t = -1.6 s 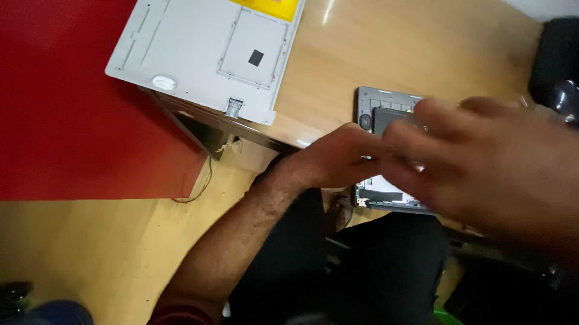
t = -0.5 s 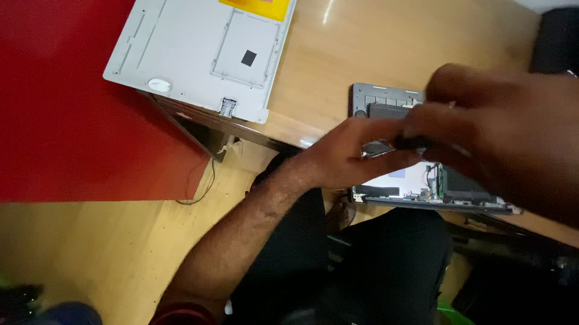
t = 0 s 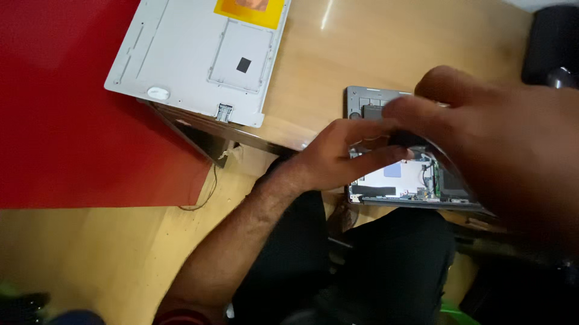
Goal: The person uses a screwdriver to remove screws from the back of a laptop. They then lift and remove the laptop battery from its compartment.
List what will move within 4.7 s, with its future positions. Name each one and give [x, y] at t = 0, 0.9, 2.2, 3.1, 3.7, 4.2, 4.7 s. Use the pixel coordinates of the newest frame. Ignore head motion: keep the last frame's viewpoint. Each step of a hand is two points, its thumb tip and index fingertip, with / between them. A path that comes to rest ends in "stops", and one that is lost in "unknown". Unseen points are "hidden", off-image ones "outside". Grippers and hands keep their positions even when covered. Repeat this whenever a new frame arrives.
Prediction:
blue-handled screwdriver: [405, 140] [393, 136] [414, 119] [421, 126] [407, 119] [420, 130] [409, 115]
left hand: [401, 156]/[419, 134] [393, 157]/[398, 145] [401, 153]/[389, 123] [385, 156]/[397, 137] [385, 156]/[371, 145] [378, 158]/[370, 154] [376, 152]/[377, 140]
right hand: [450, 160]/[392, 114] [392, 150]/[401, 124] [398, 154]/[413, 65] [417, 138]/[397, 83] [395, 140]/[394, 76] [388, 147]/[425, 61] [405, 150]/[416, 74]

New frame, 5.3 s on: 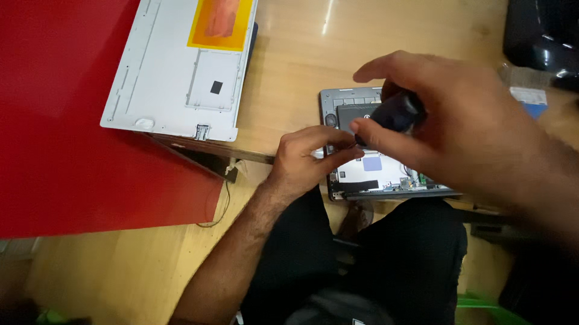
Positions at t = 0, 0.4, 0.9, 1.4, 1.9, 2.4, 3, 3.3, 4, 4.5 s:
blue-handled screwdriver: [387, 117] [460, 145] [496, 222] [493, 242] [488, 266] [430, 264] [466, 296] [515, 287] [566, 227] [557, 224]
opened gray laptop with battery: [398, 167] [398, 167] [398, 167] [398, 167] [398, 167] [398, 167] [399, 140] [373, 149] [381, 147] [381, 147]
left hand: [358, 155]/[351, 143] [321, 160]/[326, 140] [346, 210]/[362, 200] [357, 216]/[361, 214] [383, 235]/[389, 228] [330, 211]/[335, 189] [289, 166]/[296, 172] [259, 156]/[268, 162] [367, 235]/[366, 236] [381, 228]/[377, 230]
right hand: [360, 131]/[356, 82] [478, 121]/[450, 114] [529, 215]/[531, 201] [517, 241]/[528, 224] [507, 273]/[518, 256] [447, 281]/[464, 271] [505, 324]/[522, 322] [559, 300]/[568, 298] outside outside

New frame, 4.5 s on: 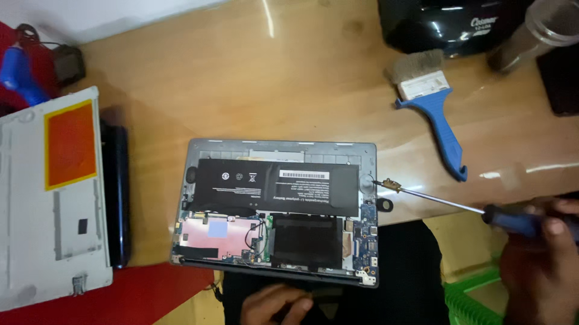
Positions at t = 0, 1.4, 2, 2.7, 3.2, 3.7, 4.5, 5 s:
blue-handled screwdriver: [502, 218] [432, 95] [425, 97] [432, 115] [367, 141] [369, 136] [371, 139] [372, 141]
left hand: [309, 298]/[309, 298] [371, 145]/[375, 149] [369, 143]/[373, 146] [363, 158]/[373, 155] [354, 163]/[368, 153] [353, 159]/[363, 147] [364, 164]/[369, 149] [361, 164]/[377, 151]
right hand: [555, 226]/[559, 208] [443, 56]/[486, 14] [430, 63]/[475, 16] [395, 126]/[498, 141] [449, 148]/[387, 126] [325, 194]/[357, 128] [335, 202]/[340, 157] [439, 148]/[369, 127]

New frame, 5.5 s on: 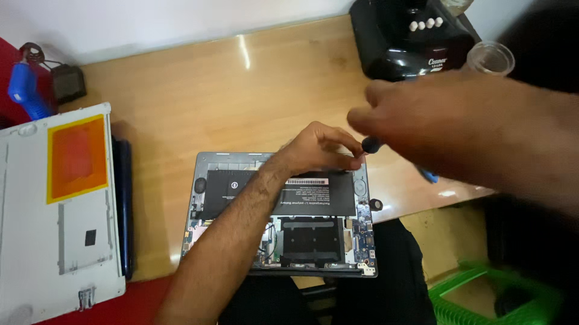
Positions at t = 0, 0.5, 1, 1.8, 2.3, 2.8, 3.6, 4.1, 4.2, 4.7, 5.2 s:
blue-handled screwdriver: [371, 144] [370, 143] [373, 148] [369, 142] hidden hidden [374, 128] [365, 143] [367, 133] [362, 138] [361, 137]
left hand: [357, 167]/[366, 154] [356, 172]/[360, 158] [359, 168]/[361, 155] [360, 166]/[360, 154] [361, 161]/[360, 165] [358, 170]/[362, 162] [358, 171]/[358, 162] [358, 172]/[356, 160] [360, 163]/[366, 157] [357, 167]/[354, 157] [359, 169]/[357, 158]
right hand: [438, 148]/[378, 135] [366, 153]/[376, 154] [363, 136]/[401, 133] [370, 149]/[391, 136] [332, 165]/[343, 114] [416, 143]/[361, 155] [356, 147]/[388, 136] [356, 134]/[396, 123] [379, 133]/[375, 116] [358, 127]/[387, 115] [356, 119]/[394, 112]

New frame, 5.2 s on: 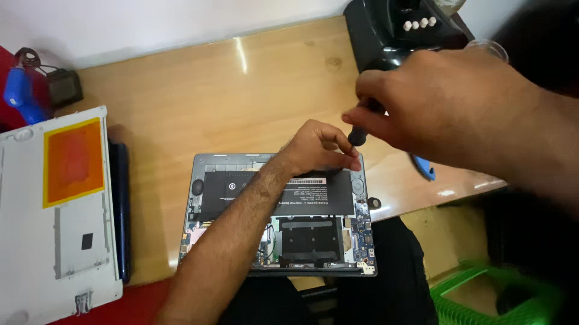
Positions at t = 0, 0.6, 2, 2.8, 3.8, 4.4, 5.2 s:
blue-handled screwdriver: [358, 135] [368, 120] [391, 131] [387, 129] [406, 133] [405, 133] [382, 130]
right hand: [353, 116]/[390, 109] [353, 133]/[367, 112] [354, 142]/[401, 77] [365, 132]/[383, 108] [390, 130]/[399, 124] [382, 137]/[395, 130] [374, 147]/[385, 69]

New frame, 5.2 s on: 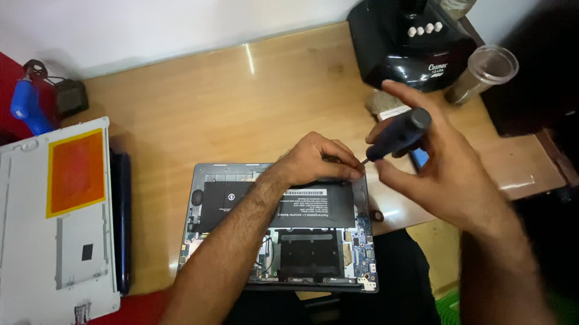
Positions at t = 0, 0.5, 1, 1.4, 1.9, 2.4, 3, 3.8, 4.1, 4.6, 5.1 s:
blue-handled screwdriver: [385, 144] [375, 141] [391, 134] [379, 136] [377, 136] [372, 128] [388, 143] [387, 138] [388, 139] [379, 133] [373, 130]
left hand: [357, 177]/[360, 169] [356, 176]/[365, 159] [356, 175]/[359, 164] [355, 176]/[362, 166] [355, 173]/[363, 163] [355, 179]/[350, 162] [355, 176]/[364, 169] [356, 175]/[361, 169] [356, 176]/[363, 167] [354, 177]/[357, 164] [352, 173]/[344, 161]
right hand: [374, 164]/[385, 84] [375, 126]/[395, 68] [355, 138]/[406, 71] [374, 148]/[384, 76] [387, 146]/[384, 81] [355, 141]/[376, 98] [358, 149]/[380, 95] [366, 145]/[379, 119] [367, 150]/[379, 119] [348, 145]/[368, 109] [344, 145]/[365, 107]

